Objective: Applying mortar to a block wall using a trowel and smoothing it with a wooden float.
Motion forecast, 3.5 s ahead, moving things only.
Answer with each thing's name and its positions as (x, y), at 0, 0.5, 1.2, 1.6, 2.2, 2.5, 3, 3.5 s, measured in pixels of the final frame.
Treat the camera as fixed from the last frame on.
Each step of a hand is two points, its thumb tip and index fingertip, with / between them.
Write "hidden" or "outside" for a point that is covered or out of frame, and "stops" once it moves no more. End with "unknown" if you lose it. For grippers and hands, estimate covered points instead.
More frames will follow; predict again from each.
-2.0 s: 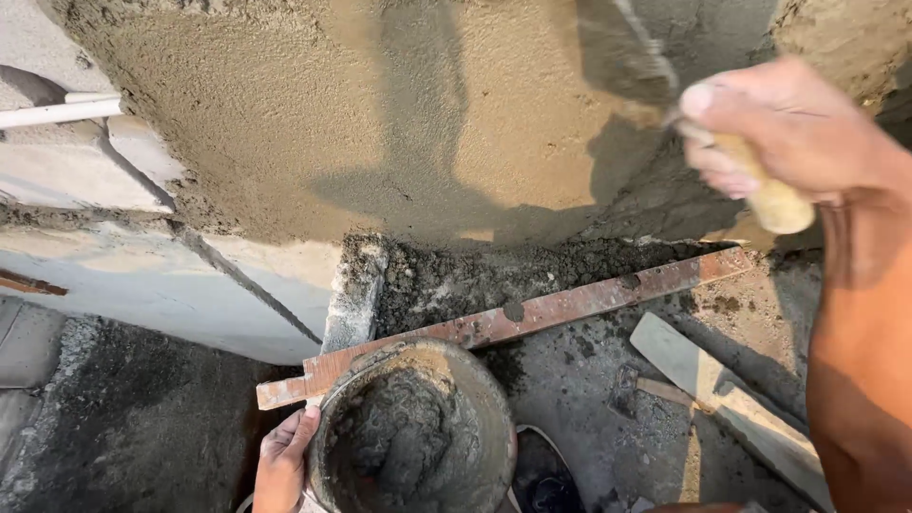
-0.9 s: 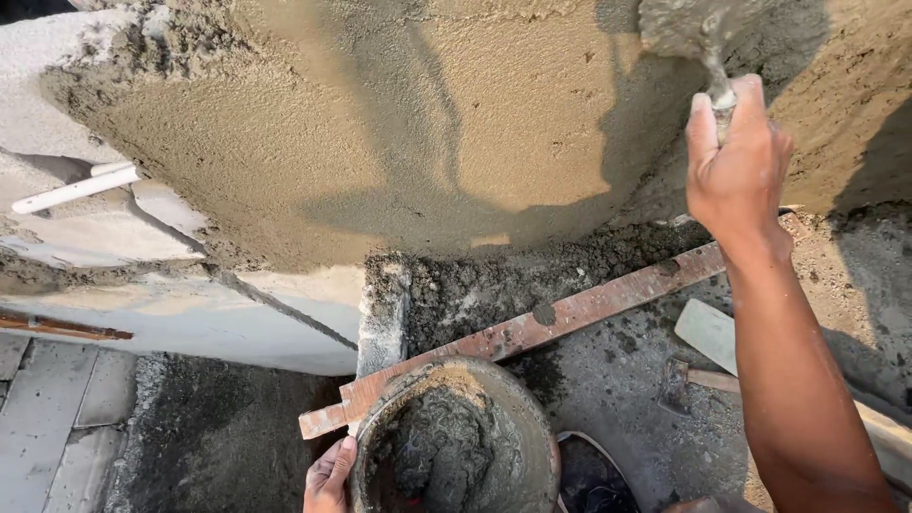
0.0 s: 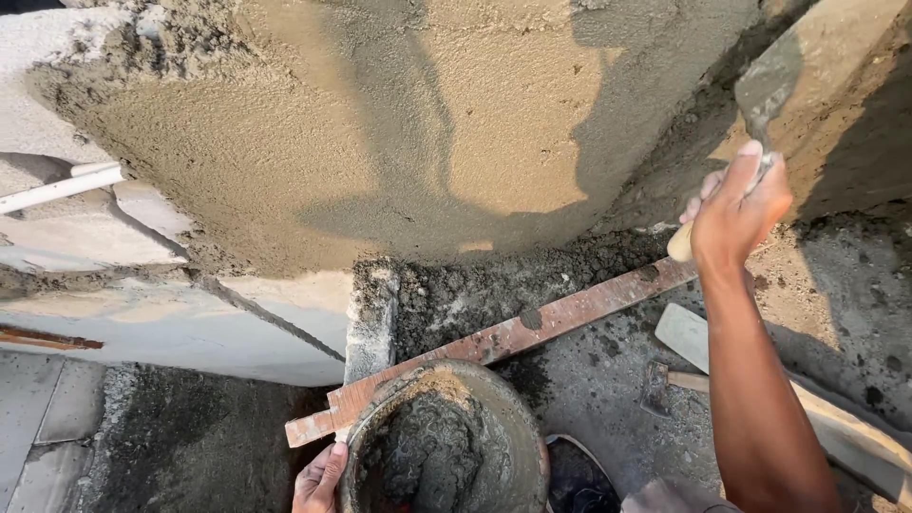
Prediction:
steel trowel with wooden handle: (760, 121) (531, 145) (572, 40) (826, 67) (521, 113) (493, 101) (722, 122) (566, 313)
grey mortar-coated bucket: (445, 446) (444, 450) (443, 457) (439, 443) (445, 456) (454, 459) (447, 462) (496, 444)
long reddish spirit level: (534, 326) (534, 326) (534, 326) (534, 326) (534, 326) (534, 326) (534, 326) (568, 307)
left hand: (337, 447)/(352, 437) (334, 451)/(353, 442) (338, 449)/(362, 443) (332, 440)/(347, 431) (339, 455)/(361, 446) (348, 453)/(370, 451) (345, 459)/(361, 468) (442, 444)/(418, 473)
right hand: (739, 141)/(724, 162) (570, 185)/(588, 191) (564, 118)/(583, 110) (795, 102)/(768, 129) (546, 186)/(567, 184) (523, 157)/(552, 153) (682, 174)/(693, 187) (598, 340)/(603, 324)

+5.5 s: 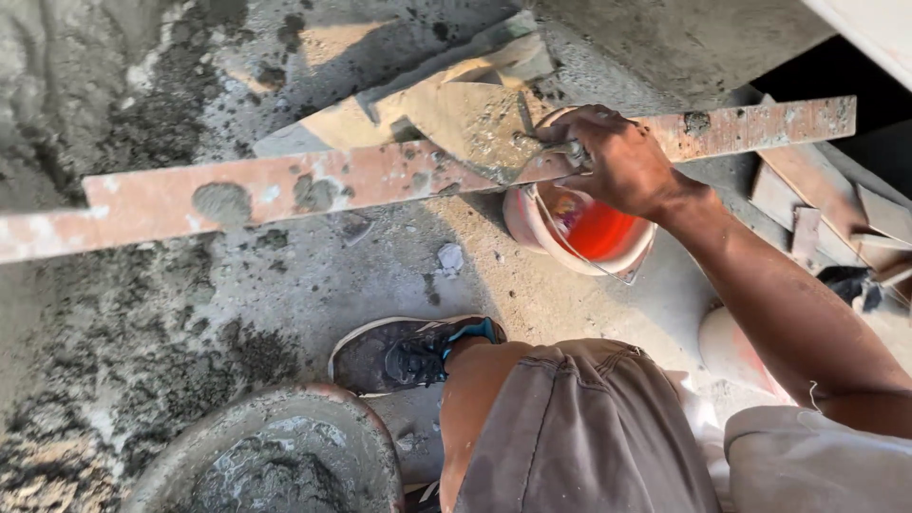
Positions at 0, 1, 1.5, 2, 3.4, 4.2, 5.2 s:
steel trowel with wooden handle: (520, 138) (360, 159) (299, 168) hidden outside (320, 237) (21, 350)
long wooden float: (406, 97) (406, 97) (406, 97) hidden (372, 257) stops

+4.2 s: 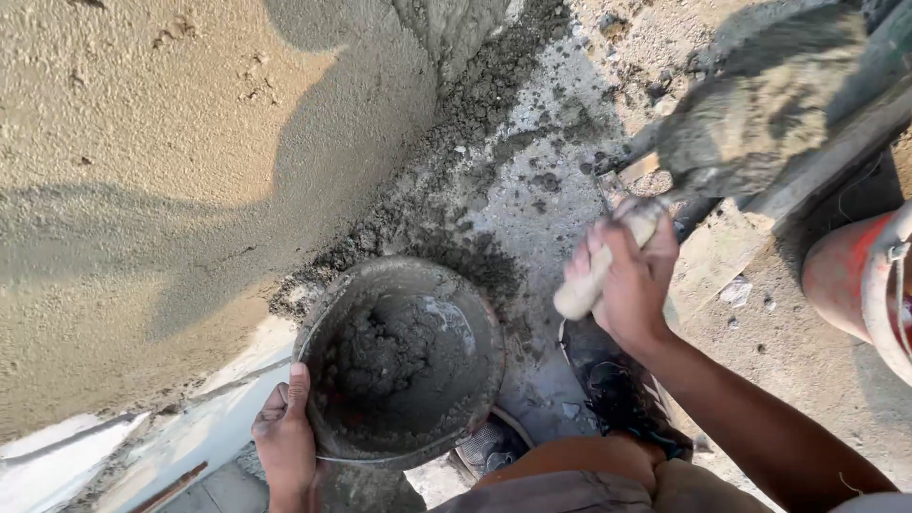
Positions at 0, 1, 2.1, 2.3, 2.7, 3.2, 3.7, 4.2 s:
steel trowel with wooden handle: (698, 168) (417, 148) (517, 309) (492, 325) (457, 394) (722, 183) (494, 246) (447, 346)
grey mortar-coated bucket: (402, 363) (408, 370) (404, 368) (399, 372) (393, 351) (418, 376) (413, 366) (377, 380)
left hand: (298, 367)/(312, 398) (308, 368)/(319, 412) (343, 355)/(336, 402) (351, 347)/(344, 398) (332, 320)/(335, 365) (319, 357)/(331, 401) (312, 355)/(326, 401) (331, 349)/(327, 386)
right hand: (598, 224)/(614, 214) (370, 164)/(378, 169) (559, 362)/(558, 336) (550, 346)/(548, 338) (505, 434)/(502, 422) (613, 279)/(625, 259) (492, 317)/(493, 297) (505, 354)/(492, 345)

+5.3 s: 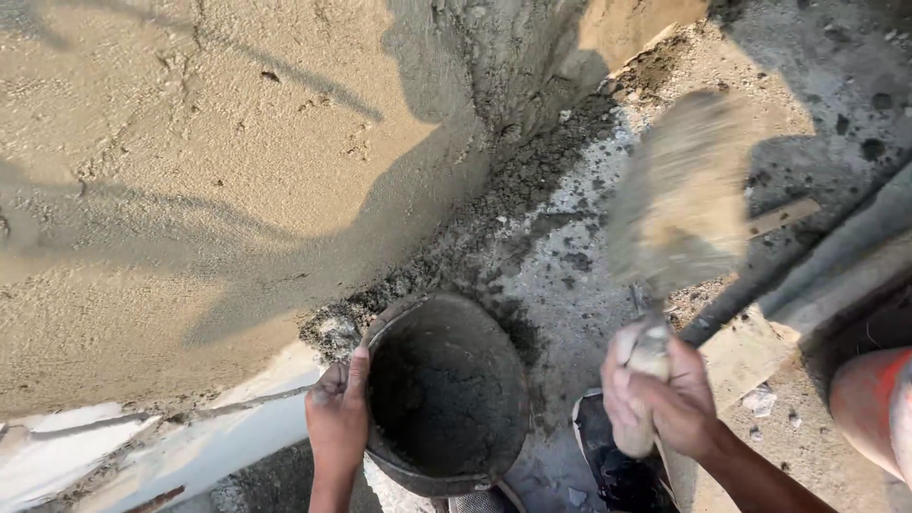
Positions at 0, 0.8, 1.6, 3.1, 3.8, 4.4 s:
steel trowel with wooden handle: (663, 256) (540, 280) (438, 93) (513, 337) (505, 380) (491, 388)
grey mortar-coated bucket: (442, 395) (439, 386) (441, 407) (388, 384) (415, 370) (428, 342)
left hand: (359, 351)/(362, 396) (366, 348)/(362, 394) (363, 354)/(359, 405) (404, 349)/(383, 383) (392, 336)/(364, 383) (387, 295)/(371, 338)
right hand: (624, 374)/(621, 353) (529, 301)/(539, 304) (431, 190)/(442, 180) (575, 372)/(556, 347) (552, 406)/(549, 385) (525, 426)/(516, 393)

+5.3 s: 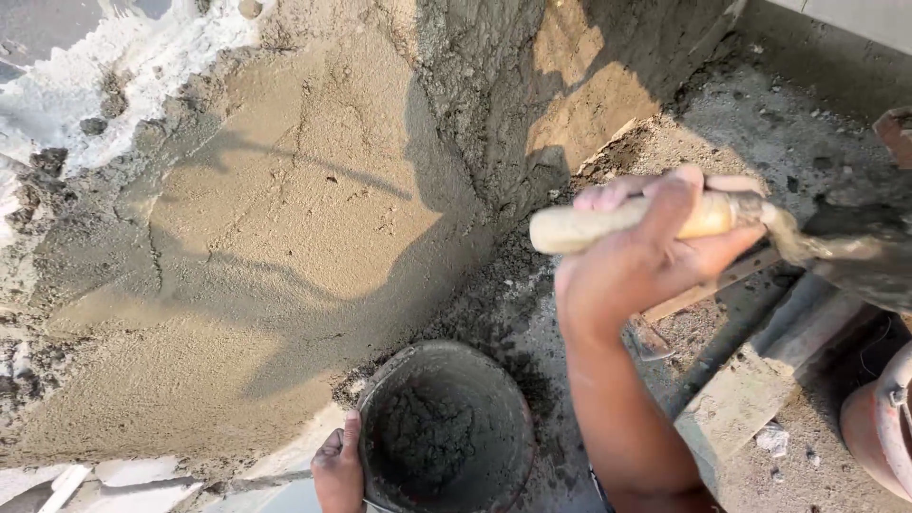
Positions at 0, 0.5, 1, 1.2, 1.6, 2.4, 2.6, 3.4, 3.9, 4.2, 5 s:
steel trowel with wooden handle: (791, 239) (540, 127) (422, 63) (381, 90) (529, 316) (501, 430) (477, 463) (671, 63) (587, 144) (602, 37) (542, 146)
grey mortar-coated bucket: (445, 427) (457, 427) (454, 424) (457, 425) (449, 422) (401, 394) (449, 407) (453, 417) (455, 414) (454, 420) (456, 427)
left hand: (351, 414)/(364, 448) (365, 409)/(376, 449) (372, 401)/(377, 447) (377, 396)/(381, 445) (383, 390)/(381, 437) (379, 364)/(376, 402) (386, 381)/(387, 412) (382, 395)/(381, 435) (384, 384)/(384, 430) (388, 393)/(385, 439) (392, 385)/(390, 430)
right hand: (662, 169)/(703, 169) (463, 181)/(479, 173) (420, 4)/(416, 29) (378, 20)/(374, 48) (542, 413)/(539, 400) (539, 451)/(539, 442) (553, 486)/(534, 474) (632, 104)/(640, 98) (542, 187)/(545, 181) (587, 26)/(601, 20) (563, 184)/(565, 181)

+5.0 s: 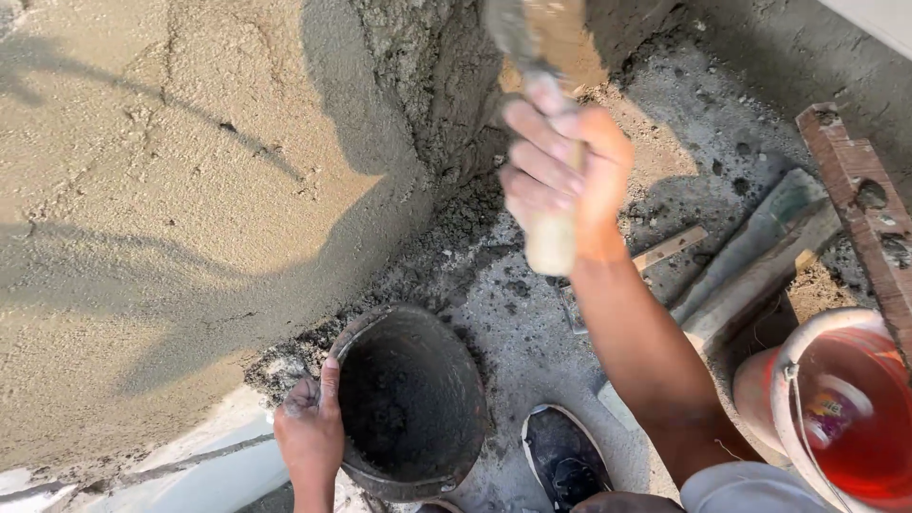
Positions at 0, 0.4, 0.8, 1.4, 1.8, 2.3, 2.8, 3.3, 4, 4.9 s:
steel trowel with wooden handle: (539, 64) (689, 89) (486, 392) (478, 403) (426, 447) (749, 194) (443, 300) (478, 140) (429, 356) (447, 449)
grey mortar-coated bucket: (406, 402) (398, 391) (391, 403) (360, 412) (378, 397) (384, 400) (391, 394) (386, 404) (367, 419) (364, 400)
left hand: (330, 361)/(329, 412) (322, 355)/(324, 412) (352, 361)/(347, 396) (360, 384)/(345, 422) (317, 358)/(314, 395) (297, 369)/(307, 406) (297, 369)/(304, 413) (301, 370)/(299, 422) (358, 381)/(346, 380) (352, 357)/(330, 403)
right hand: (562, 118)/(562, 115) (623, 91)/(643, 87) (520, 418)/(514, 385) (505, 431)/(509, 414) (468, 497)/(477, 482) (584, 223)/(604, 218) (445, 320)/(441, 295) (428, 217)/(429, 221) (483, 374)/(463, 365) (486, 493)/(492, 481)

